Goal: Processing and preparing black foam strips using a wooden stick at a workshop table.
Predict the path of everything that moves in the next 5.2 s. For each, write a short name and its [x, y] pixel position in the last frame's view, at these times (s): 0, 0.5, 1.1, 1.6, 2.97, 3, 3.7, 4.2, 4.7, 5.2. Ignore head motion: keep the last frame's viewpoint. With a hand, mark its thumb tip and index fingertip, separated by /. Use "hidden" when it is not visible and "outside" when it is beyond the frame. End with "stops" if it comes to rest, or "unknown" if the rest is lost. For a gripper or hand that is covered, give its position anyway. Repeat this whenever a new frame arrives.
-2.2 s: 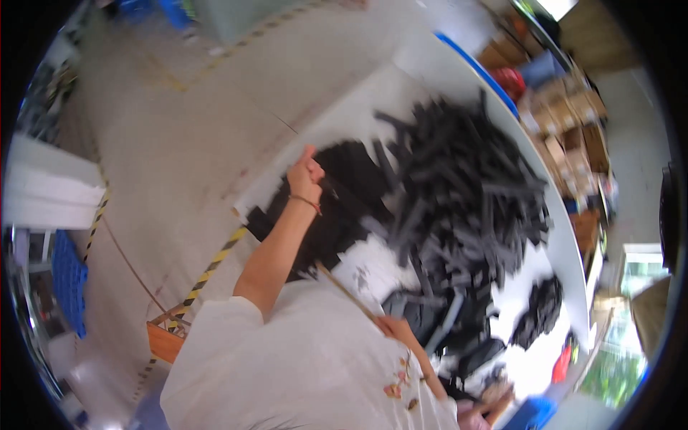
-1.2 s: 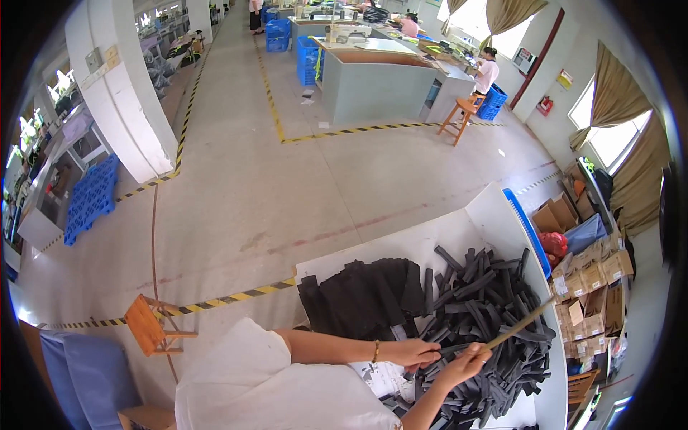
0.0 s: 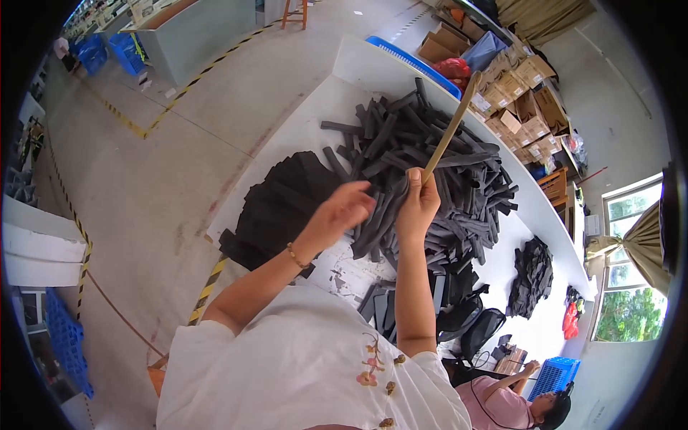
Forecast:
wooden stick: [448, 133] [477, 151] [402, 163] [398, 169] [356, 230] [356, 230] [317, 210] [321, 283] [339, 192] [350, 245]
black foam strip: [383, 218] [405, 211] [362, 233] [353, 223] hidden hidden hidden hidden hidden hidden
black foam strip: hidden hidden hidden hidden [301, 203] [301, 203] [316, 212] [274, 203] [317, 207] [308, 193]
left hand: [360, 204]/[369, 195] [344, 258]/[348, 265] [358, 203]/[362, 205] [343, 188]/[352, 197] [315, 212]/[313, 206] [316, 212]/[314, 207] [316, 206]/[322, 205] [252, 168]/[258, 170] [297, 176]/[306, 182] [289, 165]/[295, 170]
right hand: [417, 169]/[409, 175] [446, 165]/[437, 167] [375, 208]/[376, 210] [371, 210]/[369, 212] [388, 250]/[387, 244] [387, 249]/[386, 243] [328, 234]/[326, 239] [347, 303]/[345, 303] [336, 230]/[339, 229] [367, 278]/[362, 276]

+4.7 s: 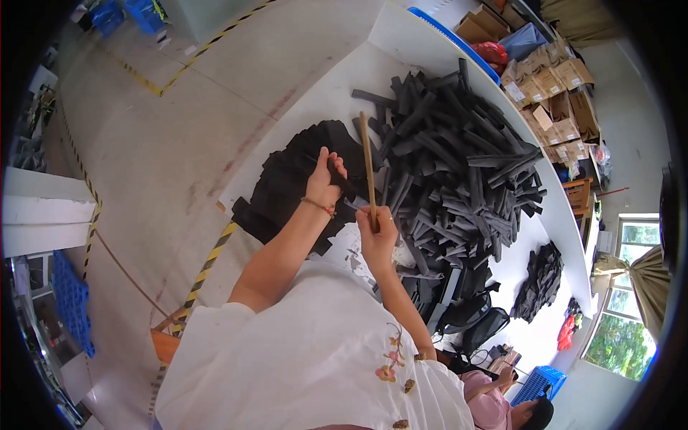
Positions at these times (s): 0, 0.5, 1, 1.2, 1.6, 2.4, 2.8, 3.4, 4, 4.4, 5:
wooden stick: [369, 172] [372, 228] [366, 192] [358, 189] [358, 208] [384, 173] [459, 153] [500, 173] [434, 176] [480, 198] [382, 208]
black foam strip: [342, 183] [334, 167] [365, 191] [358, 188] [357, 199] [358, 211] [399, 210] [426, 213] [390, 225] [473, 219] hidden
left hand: [324, 147]/[332, 154] [316, 134]/[322, 141] [371, 192]/[378, 198] [363, 188]/[371, 193] [364, 180]/[367, 188] [341, 164]/[347, 170] [380, 233]/[375, 243] [351, 262]/[342, 270] [387, 191]/[392, 202] [347, 167]/[352, 161] [351, 164]/[351, 161]
right hand: [362, 213]/[364, 212] [385, 266]/[381, 262] [365, 233]/[362, 235] [362, 229]/[359, 230] [361, 245]/[357, 247] [368, 222]/[374, 219] [424, 185]/[421, 193] [470, 194]/[459, 205] [406, 221]/[405, 225] [476, 236]/[488, 230] [401, 244]/[400, 237]

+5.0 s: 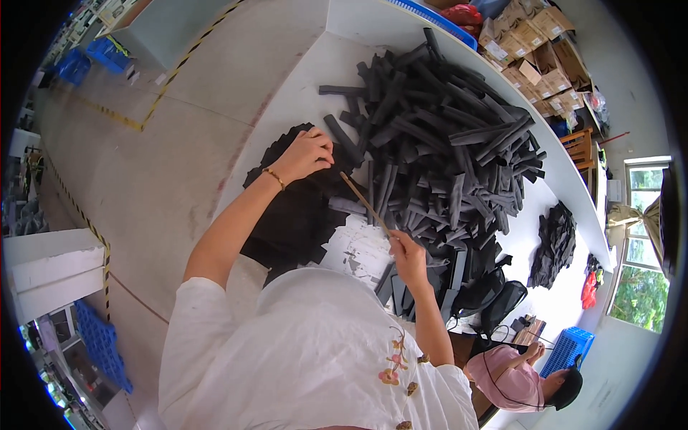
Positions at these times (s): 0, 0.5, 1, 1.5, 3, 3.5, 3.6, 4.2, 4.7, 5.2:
wooden stick: [369, 206] [362, 191] [338, 216] [377, 284] [412, 146] [512, 155] [454, 173] [372, 197] [333, 197] [339, 221]
black foam strip: [323, 161] [363, 198] [328, 199] [298, 172] [378, 207] [477, 159] stops
black foam strip: hidden hidden hidden hidden hidden hidden hidden [324, 162] [331, 200] [327, 205]
left hand: [327, 168]/[327, 165] [366, 203]/[368, 189] [322, 168]/[328, 170] [274, 131]/[285, 134] [377, 185]/[379, 185] [341, 180]/[343, 175] [325, 163]/[326, 157] [330, 159]/[329, 156] [324, 183]/[332, 178] [321, 171]/[325, 176]
right hand: [394, 240]/[392, 233] [373, 222]/[371, 209] [352, 249]/[351, 250] [399, 308]/[396, 312] [394, 198]/[397, 200] [501, 174]/[512, 169] [458, 201]/[462, 190] [397, 228]/[398, 217] [355, 234]/[350, 223] [353, 257]/[353, 256]

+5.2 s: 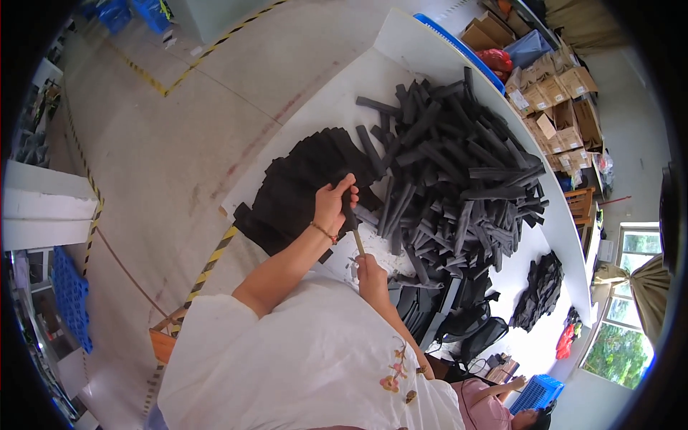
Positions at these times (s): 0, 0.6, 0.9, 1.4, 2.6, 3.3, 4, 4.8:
wooden stick: [354, 226] [366, 245] [374, 259] [407, 171] [401, 224] [368, 198] [395, 232] [379, 212]
black foam strip: [347, 207] [360, 201] [325, 191] [384, 223] hidden hidden hidden hidden
black foam strip: hidden hidden hidden hidden [361, 173] [379, 216] [363, 189] [383, 221]
left hand: [350, 174]/[352, 181] [359, 174]/[365, 187] [301, 133]/[314, 143] [394, 222]/[396, 224] [356, 172]/[358, 169] [382, 225]/[384, 221] [363, 194]/[367, 190] [386, 234]/[399, 224]
right hand: [360, 262]/[360, 261] [374, 277]/[371, 280] [385, 304]/[385, 300] [400, 222]/[396, 225] [419, 258]/[421, 250] [381, 235]/[388, 220] [420, 269]/[421, 258] [381, 244]/[381, 233]

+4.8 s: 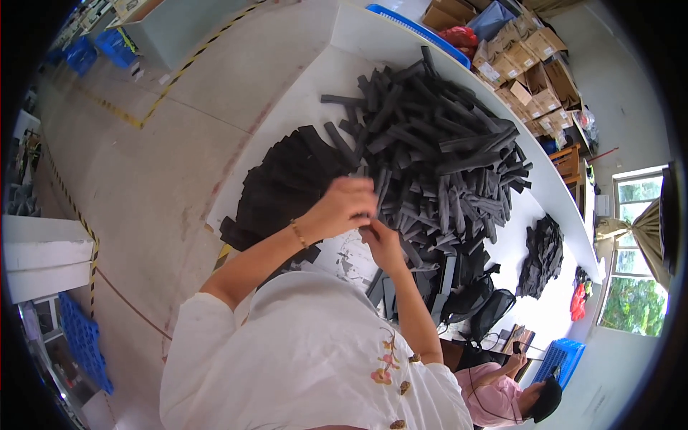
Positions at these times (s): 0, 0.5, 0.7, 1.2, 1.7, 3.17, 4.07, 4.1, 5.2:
wooden stick: [357, 202] [333, 190] [336, 220] [361, 241] [370, 244] [576, 202] [364, 195] [364, 195] [355, 196]
black foam strip: [361, 210] [335, 195] [327, 199] [345, 199] [305, 190] [504, 238] hidden hidden hidden
black foam strip: hidden hidden hidden hidden hidden hidden [322, 161] [322, 161] [359, 211]
left hand: [365, 222]/[375, 210] [333, 187]/[341, 188] [324, 169]/[330, 175] [325, 165]/[342, 169] [278, 138]/[289, 145] [352, 198]/[356, 193] [327, 164]/[330, 160] [327, 163]/[330, 160] [358, 191]/[366, 193]
right hand: [364, 234]/[363, 222] [345, 229]/[345, 227] [346, 254]/[343, 253] [371, 273]/[367, 275] [380, 294]/[382, 287] [536, 207]/[539, 209] [391, 229]/[391, 217] [392, 230]/[392, 217] [361, 237]/[359, 235]

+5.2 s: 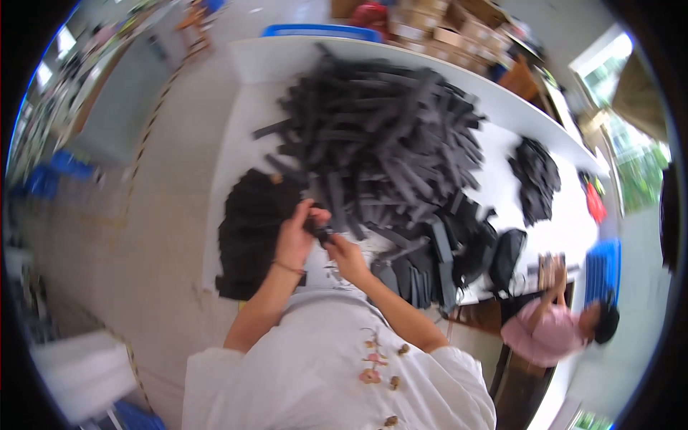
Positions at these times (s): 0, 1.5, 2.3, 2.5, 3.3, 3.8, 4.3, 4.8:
wooden stick: [304, 211] [339, 243] [368, 218] [394, 189] [461, 163] [404, 165] [364, 193] [503, 69]
black foam strip: [313, 223] [312, 219] [330, 220] [330, 234] [406, 235] [391, 243] [369, 243] [453, 108]
left hand: [302, 206]/[311, 204] [305, 178]/[311, 180] [308, 189]/[319, 192] [316, 206]/[329, 209] [389, 269]/[386, 279] [373, 224]/[374, 226] [359, 217]/[368, 223] [290, 229]/[284, 232]
right hand: [327, 245]/[325, 243] [352, 277]/[349, 274] [386, 264]/[390, 252] [387, 242]/[389, 238] [434, 201]/[429, 204] [403, 215]/[400, 217] [376, 239]/[380, 241] [475, 103]/[472, 106]

